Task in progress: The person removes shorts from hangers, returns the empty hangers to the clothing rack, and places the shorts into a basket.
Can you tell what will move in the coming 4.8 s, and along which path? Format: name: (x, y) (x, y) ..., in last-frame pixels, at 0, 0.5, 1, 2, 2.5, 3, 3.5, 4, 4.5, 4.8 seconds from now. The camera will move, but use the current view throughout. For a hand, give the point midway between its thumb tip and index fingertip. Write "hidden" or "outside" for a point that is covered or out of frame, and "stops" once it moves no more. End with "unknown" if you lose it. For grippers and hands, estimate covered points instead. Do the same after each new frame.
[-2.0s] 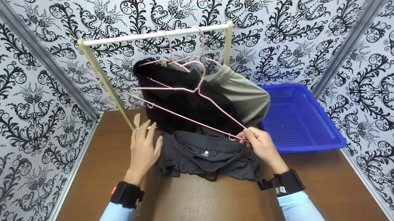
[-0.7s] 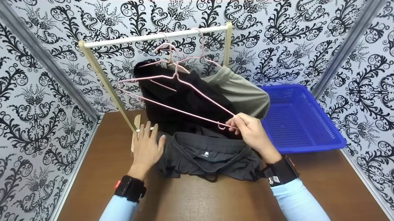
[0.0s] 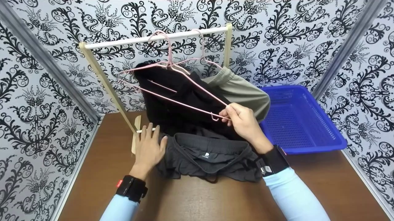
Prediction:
pink wire hanger: (172, 84) (166, 80) (162, 79) (162, 83) stops
left hand: (163, 133) (164, 133) (166, 133) (167, 135) (170, 135) (176, 133) (179, 132) (182, 132) (185, 135) (185, 136)
right hand: (225, 112) (218, 106) (213, 104) (208, 106) (215, 113) (220, 123) (221, 133) (215, 140) (208, 151) (206, 155)

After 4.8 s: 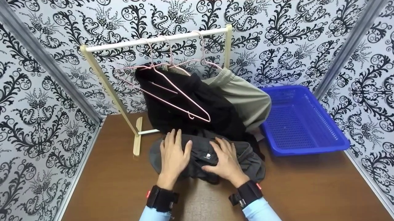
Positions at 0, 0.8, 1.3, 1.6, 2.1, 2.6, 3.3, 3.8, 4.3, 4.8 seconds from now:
dark gray shorts: (202, 158) (202, 158) (202, 158) (202, 158) (204, 159) (207, 157) (216, 156) (225, 155) (233, 153) (242, 151)
left hand: (186, 137) (189, 144) (190, 147) (189, 148) (190, 148) (189, 148) (192, 147) (195, 149) (201, 151) (206, 149)
right hand: (207, 156) (205, 157) (204, 159) (203, 161) (212, 157) (223, 152) (237, 144) (246, 141) (254, 138) (262, 134)

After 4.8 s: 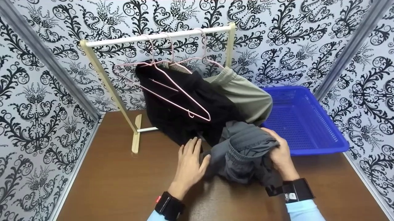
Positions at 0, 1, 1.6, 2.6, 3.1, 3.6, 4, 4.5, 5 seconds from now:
dark gray shorts: (244, 152) (272, 137) (298, 121) (315, 116) (323, 114) (306, 122) (299, 125) (288, 126) (287, 127)
left hand: (206, 148) (218, 147) (221, 148) (221, 149) (220, 150) (218, 150) (217, 149) (215, 149) unknown
right hand: (263, 135) (299, 117) (332, 101) unknown

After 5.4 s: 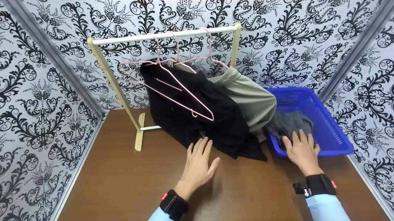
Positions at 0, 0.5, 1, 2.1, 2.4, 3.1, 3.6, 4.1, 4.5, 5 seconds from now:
left hand: (216, 150) (211, 153) (201, 153) (187, 132) (187, 125) (191, 112) (195, 112) (197, 114) (199, 115) (202, 114)
right hand: (291, 135) (287, 139) (291, 142) (252, 117) (247, 111) (236, 102) (229, 100) (224, 101) (223, 102) (227, 103)

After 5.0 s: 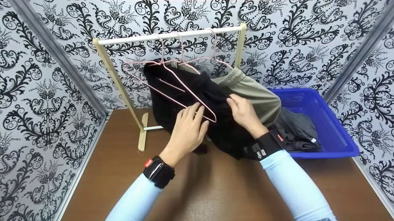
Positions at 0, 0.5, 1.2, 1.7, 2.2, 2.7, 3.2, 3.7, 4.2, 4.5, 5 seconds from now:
black shorts: (206, 110) (207, 111) (210, 109) (211, 108) (212, 109) (212, 110) (214, 113) (215, 115) (215, 119) (215, 122) (214, 127)
pink wire hanger: (182, 73) (183, 74) (189, 70) (195, 68) (199, 70) (201, 73) (204, 77) (206, 80) (206, 87) (206, 93) (206, 103)
left hand: (206, 115) (208, 113) (206, 111) (203, 109) (200, 109) (196, 111) (192, 114) (187, 116) (182, 119) (180, 120) (178, 123)
right hand: (232, 104) (234, 100) (241, 97) (248, 96) (253, 101) (254, 103) (255, 106) (256, 110) (257, 116) (257, 120) (257, 128)

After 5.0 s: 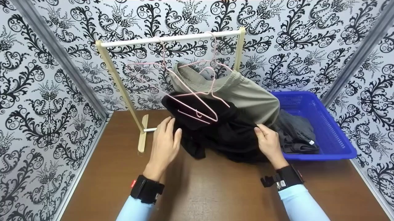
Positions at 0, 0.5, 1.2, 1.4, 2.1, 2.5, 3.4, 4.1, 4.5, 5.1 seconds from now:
black shorts: (213, 129) (212, 132) (211, 139) (211, 140) (211, 145) (209, 147) (206, 149) (207, 148) (209, 148) (210, 150)
pink wire hanger: (206, 104) (205, 112) (200, 124) (200, 125) (200, 135) (197, 140) (191, 144) (195, 142) (203, 140) (207, 140)
left hand: (178, 125) (176, 128) (175, 130) (174, 130) (170, 131) (173, 138) (165, 145) (164, 141) (167, 136) (170, 133)
right hand: (256, 129) (256, 135) (254, 146) (255, 148) (254, 154) (251, 155) (247, 153) (248, 153) (248, 156) (252, 162)

